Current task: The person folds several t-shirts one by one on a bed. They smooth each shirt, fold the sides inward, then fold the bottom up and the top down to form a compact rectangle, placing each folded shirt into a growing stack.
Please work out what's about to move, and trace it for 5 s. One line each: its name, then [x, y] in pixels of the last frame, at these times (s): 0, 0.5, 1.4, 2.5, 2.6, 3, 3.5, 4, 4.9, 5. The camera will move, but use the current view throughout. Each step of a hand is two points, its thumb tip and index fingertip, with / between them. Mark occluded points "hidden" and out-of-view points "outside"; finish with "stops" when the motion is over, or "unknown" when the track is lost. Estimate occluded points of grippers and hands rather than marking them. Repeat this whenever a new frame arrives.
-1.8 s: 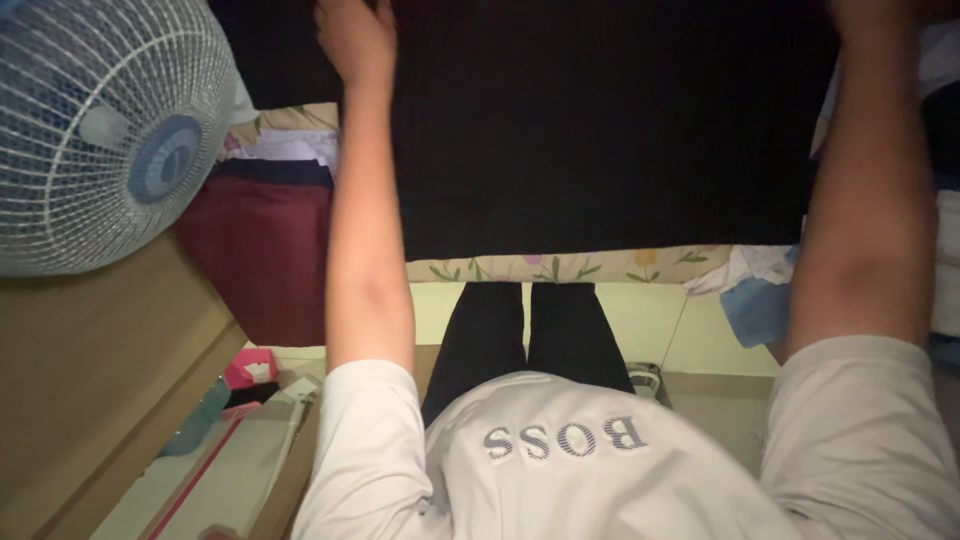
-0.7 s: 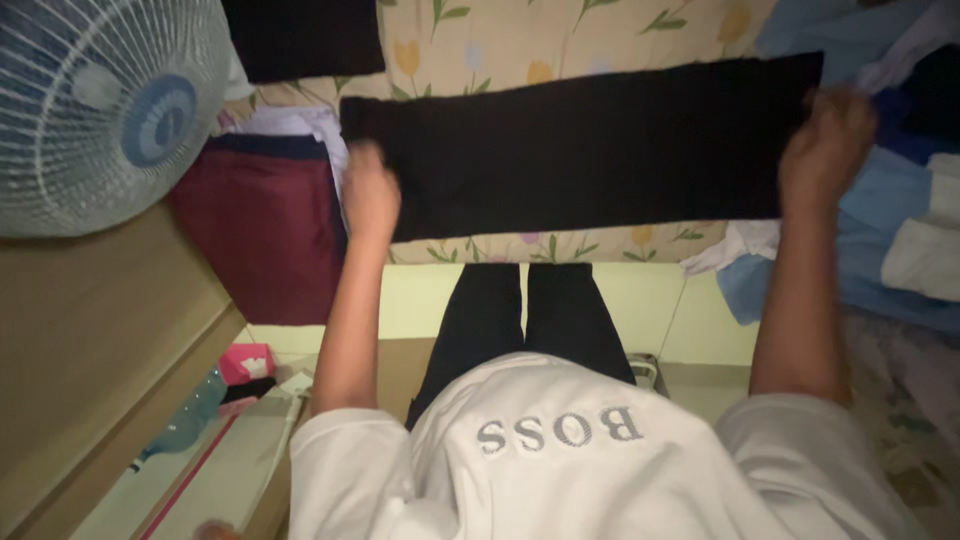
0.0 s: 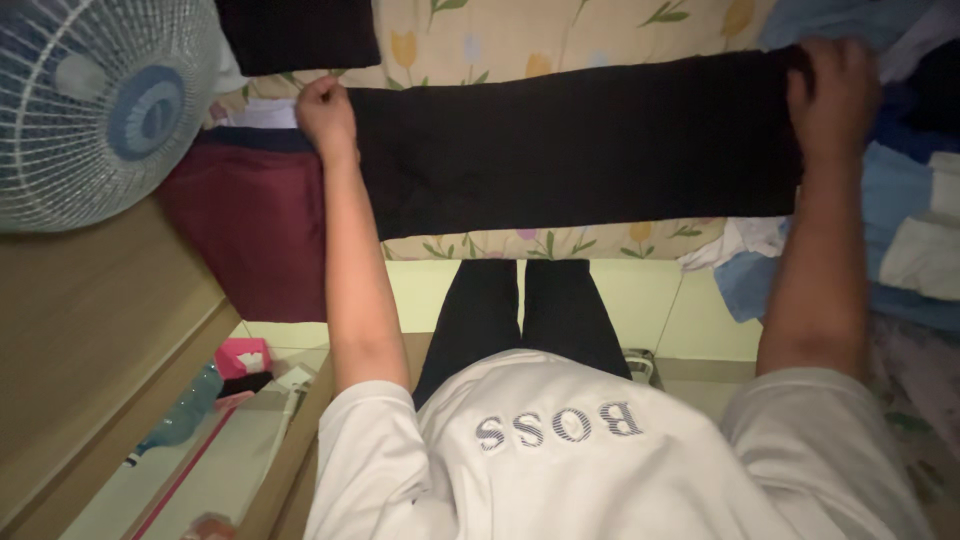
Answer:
black t-shirt with cartoon girl print: [578, 150] [586, 142] [566, 162] [558, 156] [554, 163] [555, 154] [564, 147] [560, 155] [613, 134] [624, 127]
left hand: [335, 90]/[338, 82] [324, 82]/[312, 75] [404, 218]/[385, 208] [354, 166]/[350, 181] [366, 173]/[342, 166] [346, 142]/[334, 127] [408, 218]/[411, 226] [380, 223]/[358, 223] [581, 186]/[570, 133] [602, 184]/[597, 130]
right hand: [807, 89]/[816, 64] [857, 37]/[886, 11] [413, 174]/[409, 138] [443, 139]/[460, 126] [441, 164]/[453, 152] [433, 226]/[428, 206] [426, 243]/[433, 232] [441, 234]/[441, 218] [801, 113]/[883, 124] [794, 112]/[870, 118]

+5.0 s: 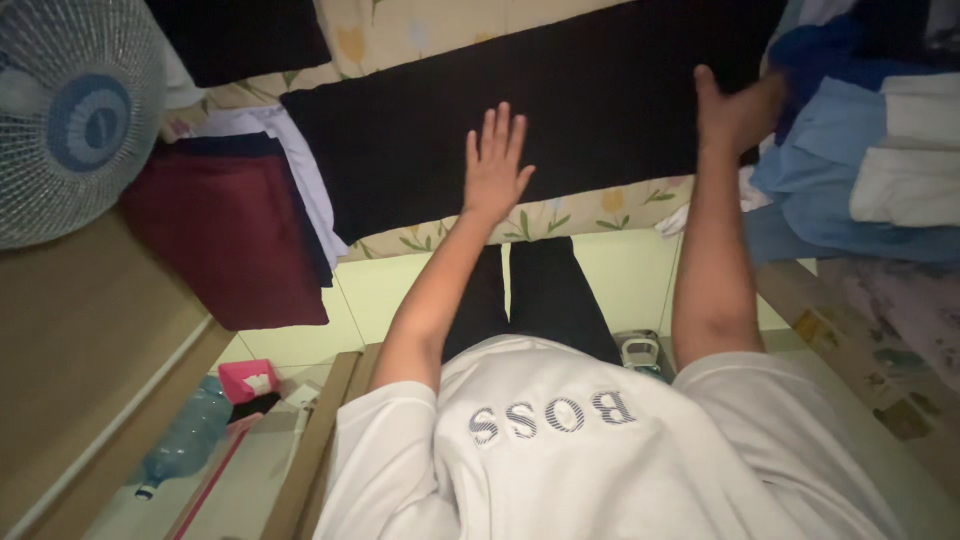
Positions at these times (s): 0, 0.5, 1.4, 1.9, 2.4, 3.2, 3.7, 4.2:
black t-shirt with cartoon girl print: [547, 112] [520, 132] [363, 184] [348, 178] [349, 191] [334, 171] [332, 191] [356, 199]
left hand: [532, 168]/[518, 116] [541, 222]/[550, 205] [388, 222]/[340, 196] [434, 217]/[427, 182] [441, 251]/[420, 236] [392, 216]/[342, 207] [367, 225]/[373, 204] [345, 210]/[383, 197]
right hand: [704, 83]/[773, 82] [701, 93]/[710, 76] [457, 122]/[433, 101] [452, 100]/[426, 104] [412, 121]/[405, 109] [358, 207]/[329, 172] [371, 171]/[365, 146] [426, 279]/[405, 275]

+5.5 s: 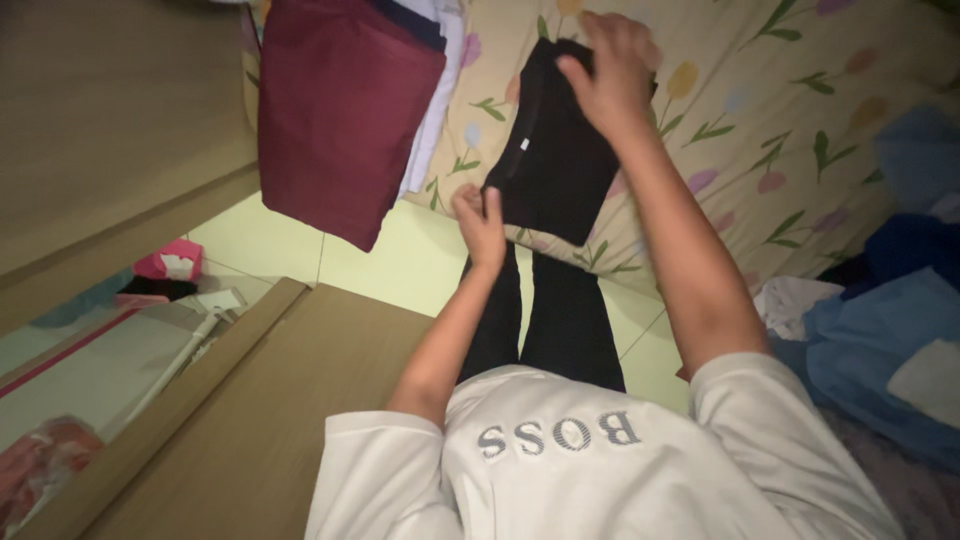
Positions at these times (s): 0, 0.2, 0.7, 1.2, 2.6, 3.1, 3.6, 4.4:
black t-shirt with cartoon girl print: [558, 145] [566, 148] outside outside stops
white I Love Shanghai t-shirt: [930, 384] [930, 384] [930, 384] [930, 384] outside [750, 215] outside [615, 143]
left hand: [493, 190]/[475, 187] [529, 199]/[510, 188] [606, 20]/[571, 1] outside [718, 178]/[733, 165] outside outside [447, 185]/[441, 169]
right hand: [560, 67]/[585, 24] [602, 123]/[630, 83] outside unknown

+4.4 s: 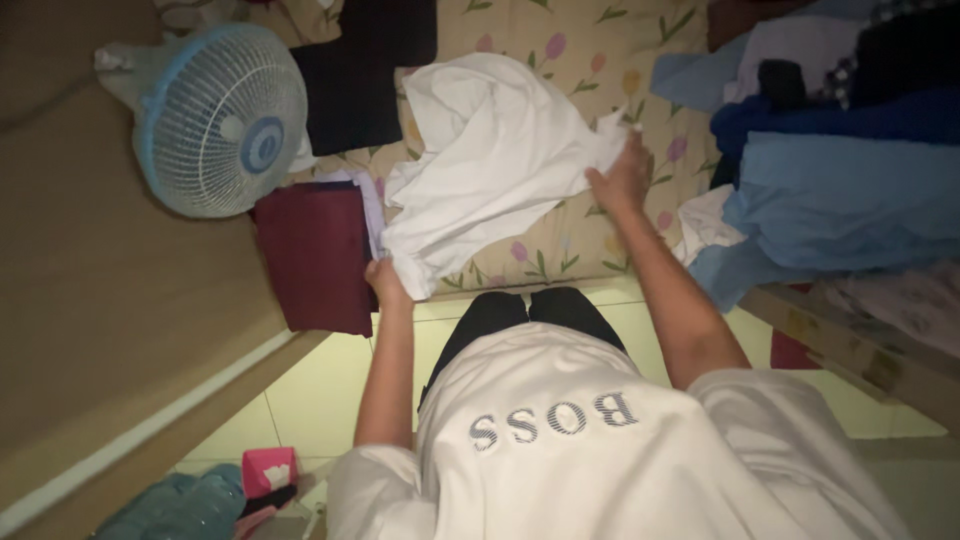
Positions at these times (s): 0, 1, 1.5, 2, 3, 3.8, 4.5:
white I Love Shanghai t-shirt: [487, 162] [469, 233] [514, 162] [590, 114] [553, 144] [553, 161] [559, 165]
left hand: [393, 251]/[388, 245] [457, 285]/[471, 264] [306, 149]/[295, 117] [301, 224]/[292, 203] [416, 198]/[383, 171] [404, 220]/[399, 215] [392, 227]/[391, 222]
right hand: [582, 171]/[629, 126] [531, 246]/[523, 229] [742, 90]/[745, 63] unknown

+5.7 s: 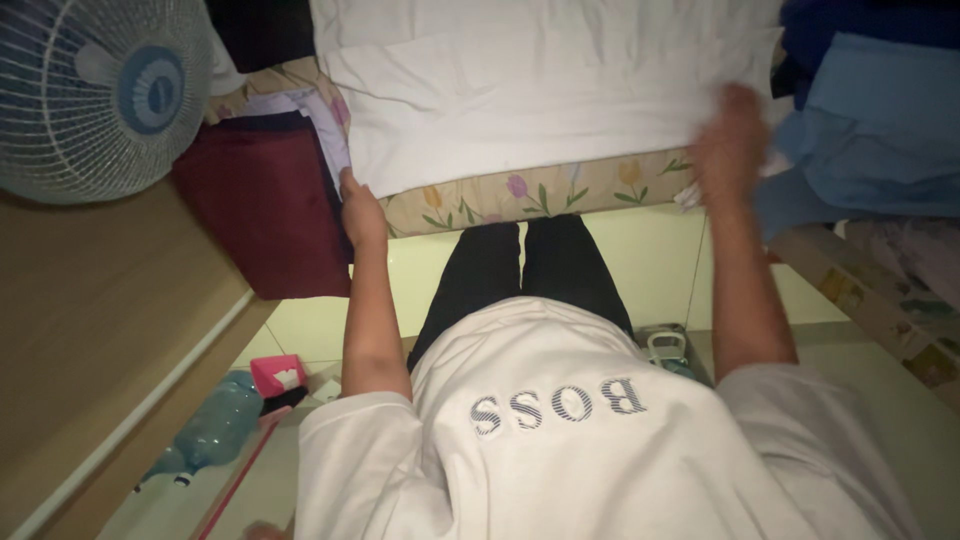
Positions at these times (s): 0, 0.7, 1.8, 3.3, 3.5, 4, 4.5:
white I Love Shanghai t-shirt: [547, 78] [545, 51] [549, 7] outside outside [569, 13] [553, 27]
left hand: [363, 184]/[350, 166] [427, 168]/[399, 127] [370, 82]/[331, 53] outside [342, 53]/[352, 45] outside outside
right hand: [722, 128]/[732, 95] [432, 69]/[446, 20] [485, 120]/[467, 80] outside outside outside outside

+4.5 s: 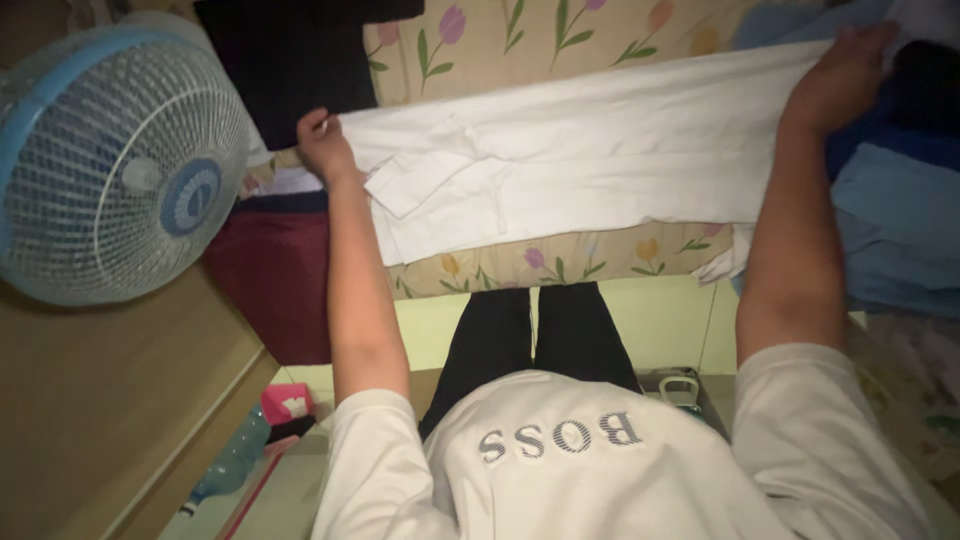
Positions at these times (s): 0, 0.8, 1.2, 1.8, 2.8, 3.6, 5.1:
white I Love Shanghai t-shirt: [570, 158] [576, 164] [577, 162] [585, 154] [583, 177] [455, 186] [458, 191]
left hand: [332, 117]/[320, 109] [399, 211]/[390, 193] [384, 158]/[376, 154] [450, 166]/[417, 130] [594, 242]/[613, 212] [373, 154]/[362, 149] [504, 262]/[512, 226]
right hand: [852, 30]/[898, 14] [477, 183]/[471, 169] [485, 122]/[492, 108] [749, 107]/[803, 71] [770, 181]/[808, 133] [533, 112]/[532, 91] [561, 130]/[571, 111]

